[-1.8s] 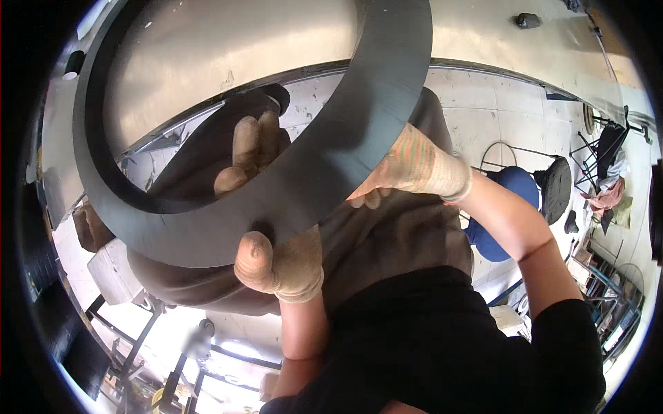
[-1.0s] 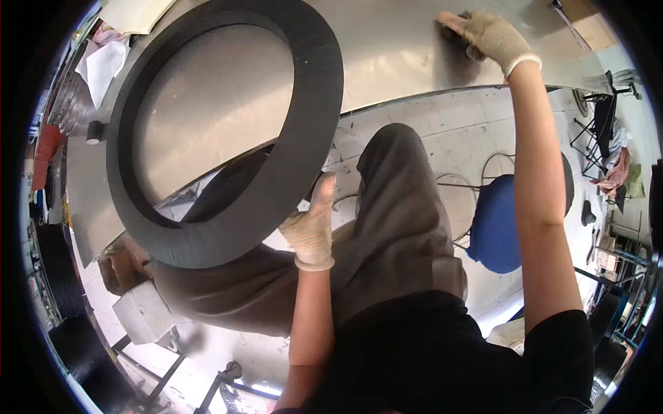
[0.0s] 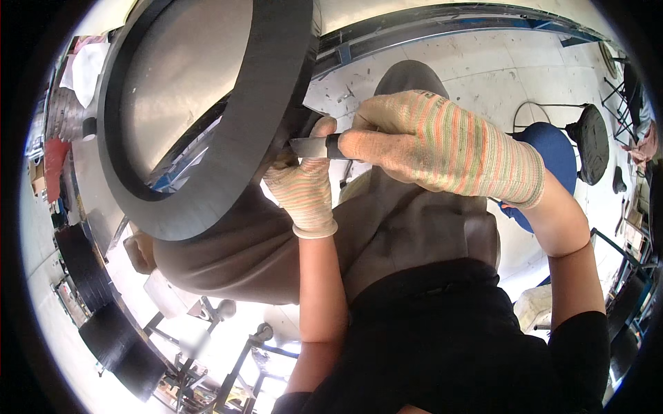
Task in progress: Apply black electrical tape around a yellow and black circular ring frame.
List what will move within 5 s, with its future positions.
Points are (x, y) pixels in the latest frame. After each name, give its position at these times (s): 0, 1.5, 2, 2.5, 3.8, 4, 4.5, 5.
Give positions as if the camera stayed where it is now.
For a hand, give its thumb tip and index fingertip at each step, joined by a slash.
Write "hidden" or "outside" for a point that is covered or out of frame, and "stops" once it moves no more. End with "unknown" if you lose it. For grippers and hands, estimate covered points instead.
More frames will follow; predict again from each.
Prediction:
large black tape-wrapped ring: (205, 103) (202, 96) (212, 79) (203, 90) (127, 88) (184, 96) (233, 94) (87, 236)
black electrical tape roll: (302, 122) hidden hidden hidden outside stops
black-handled knife: (326, 147) hidden hidden hidden hidden outside stops
left hand: (329, 125)/(301, 117) (274, 137)/(259, 128) (351, 176)/(352, 126) (282, 124)/(280, 112) (142, 210)/(177, 185) (179, 199)/(200, 200) (218, 213)/(251, 202) (109, 314)/(134, 302)

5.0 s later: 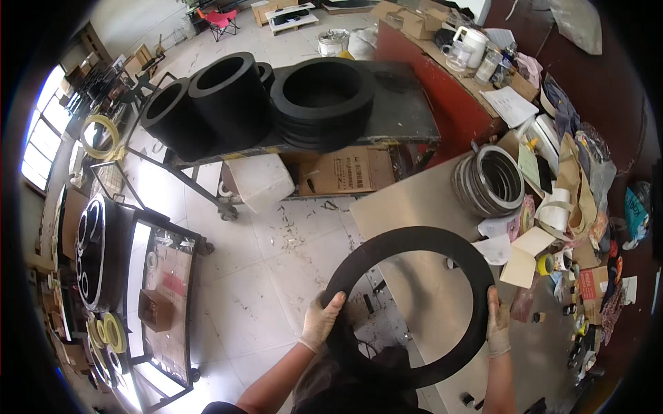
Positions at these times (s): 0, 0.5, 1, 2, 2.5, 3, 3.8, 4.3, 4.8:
large black tape-wrapped ring: (409, 306) (349, 187) (330, 117) (330, 102) stops
small crumpled black rag: (402, 96) (402, 96) (402, 96) (402, 96) (402, 96) (390, 90) (504, 96) stops
left hand: (346, 294)/(337, 293) (288, 182)/(278, 176) (283, 98)/(275, 99) (287, 97)/(267, 100) (284, 98)/(273, 82) (281, 97)/(266, 84) outside unknown
right hand: (492, 296)/(486, 294) (445, 174)/(439, 180) (399, 102)/(409, 119) (377, 75)/(387, 89) (369, 76)/(381, 94) (389, 78)/(394, 67) (478, 77)/(494, 82) (457, 96)/(493, 113) unknown

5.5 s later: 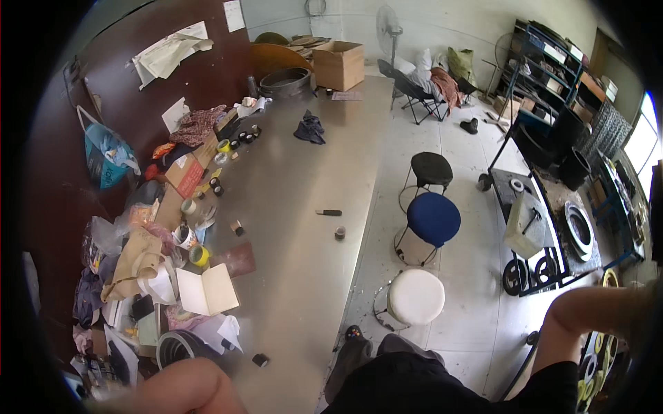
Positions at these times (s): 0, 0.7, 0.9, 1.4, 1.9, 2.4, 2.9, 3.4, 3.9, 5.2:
black electrical tape roll: (340, 233) (348, 235) (332, 236) (299, 244) (234, 214) (234, 214) (234, 214) (234, 214) (234, 214) hidden
black-handled knife: (329, 212) (329, 212) (329, 212) (316, 219) (249, 227) (249, 227) (249, 227) (249, 227) (249, 227) hidden
left hand: (81, 339)/(71, 303) (347, 256)/(329, 246) (347, 250)/(336, 243) (309, 249)/(303, 247) (308, 230)/(292, 225) (288, 175)/(274, 177) (320, 109)/(316, 107) (300, 89)/(297, 82) (314, 93)/(309, 88) (402, 71)/(405, 70)

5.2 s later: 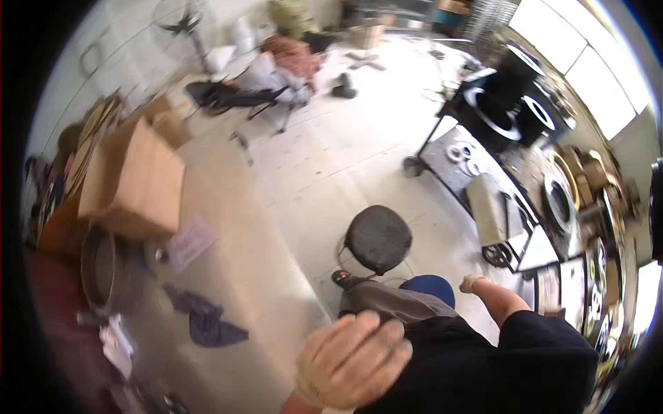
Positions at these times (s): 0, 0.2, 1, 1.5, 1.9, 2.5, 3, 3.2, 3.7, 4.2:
left hand: (394, 363)/(397, 343) outside/(608, 352) (382, 178)/(391, 169) (374, 171)/(375, 164) (414, 197)/(411, 193) (523, 255)/(512, 253) (545, 261)/(535, 258) (554, 270)/(545, 266) (583, 296)/(580, 294) (597, 262)/(598, 259)
right hand: (457, 289)/(461, 288) (446, 299)/(446, 300) (423, 273)/(419, 274) (378, 357)/(374, 360) (401, 343)/(398, 343) (499, 251)/(493, 253) (516, 253)/(515, 254) (531, 260)/(530, 261) (567, 283)/(566, 282) (585, 288)/(581, 290)

